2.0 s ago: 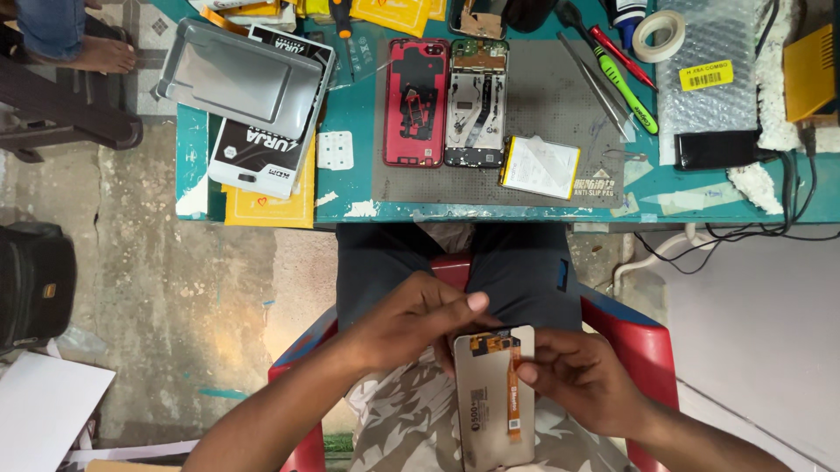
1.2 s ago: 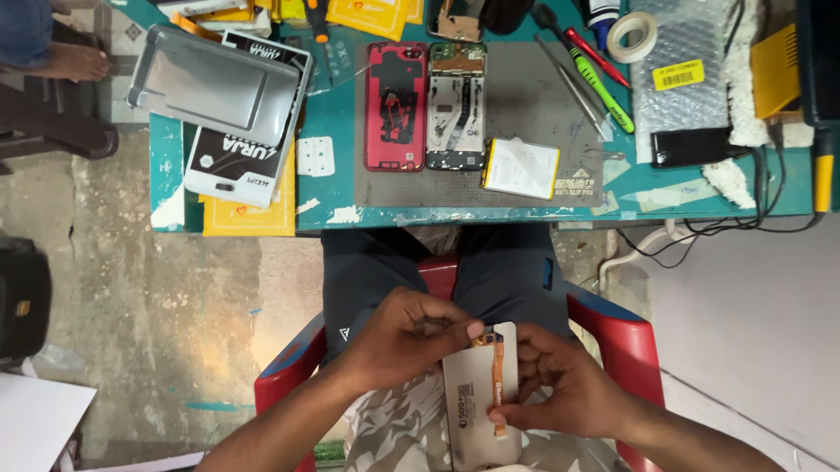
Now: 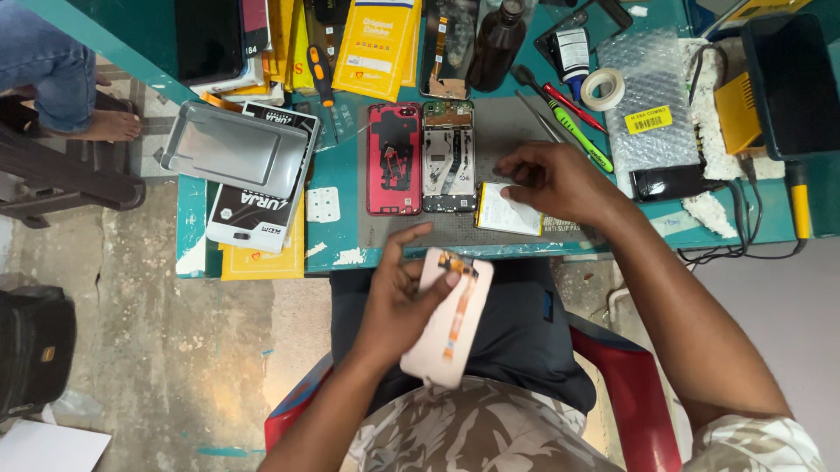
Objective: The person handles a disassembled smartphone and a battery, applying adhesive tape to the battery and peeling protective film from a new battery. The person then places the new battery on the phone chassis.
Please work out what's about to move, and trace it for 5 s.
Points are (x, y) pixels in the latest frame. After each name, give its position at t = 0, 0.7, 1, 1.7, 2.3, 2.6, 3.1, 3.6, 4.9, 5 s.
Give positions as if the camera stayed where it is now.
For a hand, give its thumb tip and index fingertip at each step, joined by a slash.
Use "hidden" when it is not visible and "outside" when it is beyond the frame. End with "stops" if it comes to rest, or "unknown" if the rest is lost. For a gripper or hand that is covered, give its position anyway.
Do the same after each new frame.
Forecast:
phone display panel with orange flex cable: (446, 317) (432, 181) (442, 177) (431, 171) stops
white adhesive tape strip: hidden hidden hidden hidden hidden (533, 187) (539, 260) (549, 221) (558, 225) (559, 228)
small metal scalpel blade: hidden hidden hidden hidden hidden hidden (581, 188) (579, 183) (560, 226) (565, 223)
left hand: (454, 277)/(429, 229) (454, 148)/(441, 125) (464, 150)/(450, 123) (511, 213)/(519, 194) (517, 220)/(524, 202) (519, 187)/(521, 180) (516, 270)/(519, 257) (529, 224)/(525, 220) (535, 246)/(541, 234) (532, 246)/(538, 235)
right hand: (506, 195)/(502, 172) (508, 202)/(513, 186) (510, 195)/(509, 185) (533, 223)/(540, 211) (539, 211)/(543, 209) (609, 173)/(603, 167) (600, 200)/(597, 185) (594, 193)/(595, 183) (550, 235)/(553, 212) (552, 235)/(557, 211)

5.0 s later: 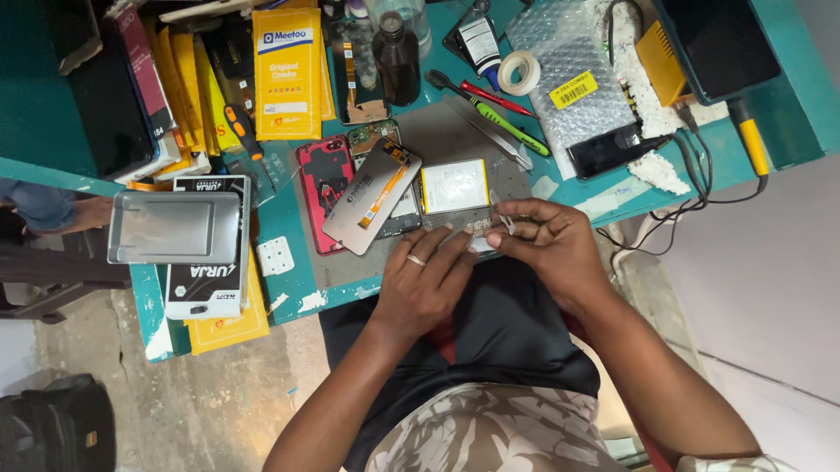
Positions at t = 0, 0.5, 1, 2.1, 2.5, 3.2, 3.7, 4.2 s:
white adhesive tape strip: (480, 244) (483, 269) (477, 269) (484, 262) (480, 259) (480, 255) (481, 266) (479, 262)
small metal scalpel blade: (507, 224) (509, 238) (497, 218) (477, 205) (461, 199) (481, 222) hidden hidden
left hand: (469, 261)/(471, 249) (485, 276)/(486, 265) (477, 279)/(475, 272) (487, 270)/(496, 271) (485, 253)/(495, 267) (482, 253)/(487, 278) stops
right hand: (495, 239)/(496, 212) (509, 258)/(501, 227) (513, 252)/(502, 219) (485, 248)/(475, 214) (471, 240)/(457, 205) (497, 235)/(490, 220) (500, 260)/(466, 246) (523, 258)/(491, 242)

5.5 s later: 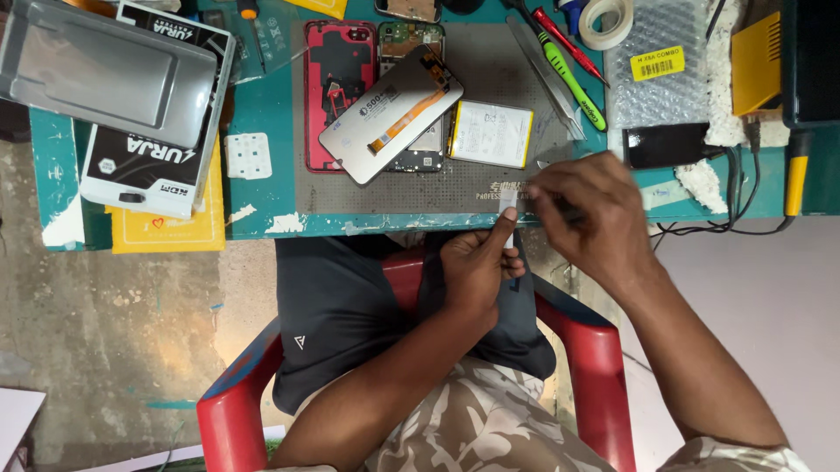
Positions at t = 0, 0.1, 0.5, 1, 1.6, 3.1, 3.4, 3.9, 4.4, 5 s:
white adhesive tape strip: (508, 218) (507, 220) (503, 221) (507, 216) (509, 215) (514, 261) (508, 273) (506, 284) (574, 261) (602, 224)
small metal scalpel blade: (528, 191) (509, 181) hidden hidden hidden (573, 172) stops
left hand: (510, 213)/(510, 245) (510, 214)/(509, 244) (508, 213)/(508, 243) (511, 216)/(507, 242) (511, 222)/(500, 240) (518, 283)/(491, 300) (508, 284)/(491, 296) (498, 319)/(467, 248) (567, 270)/(566, 261) (597, 235)/(587, 253)
right hand: (542, 194)/(539, 175) (519, 205)/(515, 182) (512, 203)/(500, 177) (514, 192)/(514, 181) (523, 196)/(518, 186) (531, 251)/(514, 234) (522, 265)/(513, 249) (533, 311)/(522, 291) (595, 269)/(588, 254) (617, 208)/(632, 187)

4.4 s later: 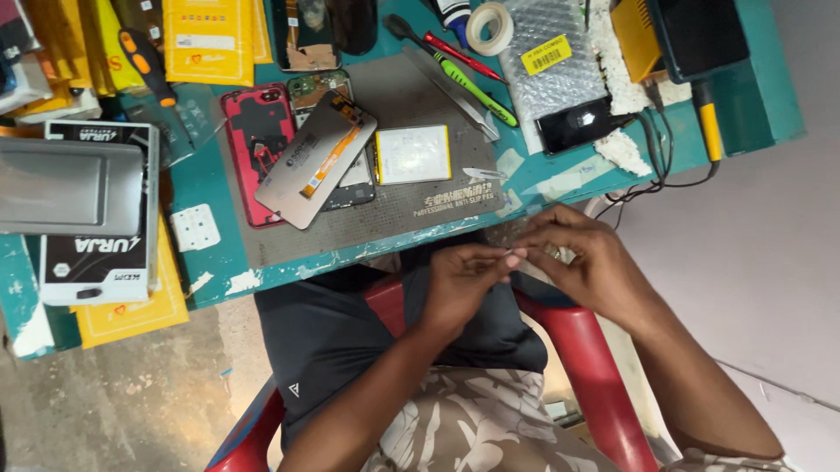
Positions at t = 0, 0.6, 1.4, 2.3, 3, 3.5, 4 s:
white adhesive tape strip: (512, 253) (531, 212) (517, 223) (533, 222) (532, 221) (529, 208) (514, 235)
small metal scalpel blade: (482, 173) (482, 173) (477, 169) hidden hidden (543, 173) (544, 172)
left hand: (513, 262)/(512, 254) (532, 223)/(529, 242) (532, 216)/(529, 226) (534, 208)/(533, 210) (534, 209)/(534, 211) (534, 223)/(536, 226) (517, 251)/(520, 257)
right hand: (526, 258)/(515, 245) (536, 195)/(544, 173) (491, 184)/(484, 164) (546, 219)/(531, 205) (570, 214)/(552, 201) (562, 205)/(535, 183) (553, 217)/(538, 192)

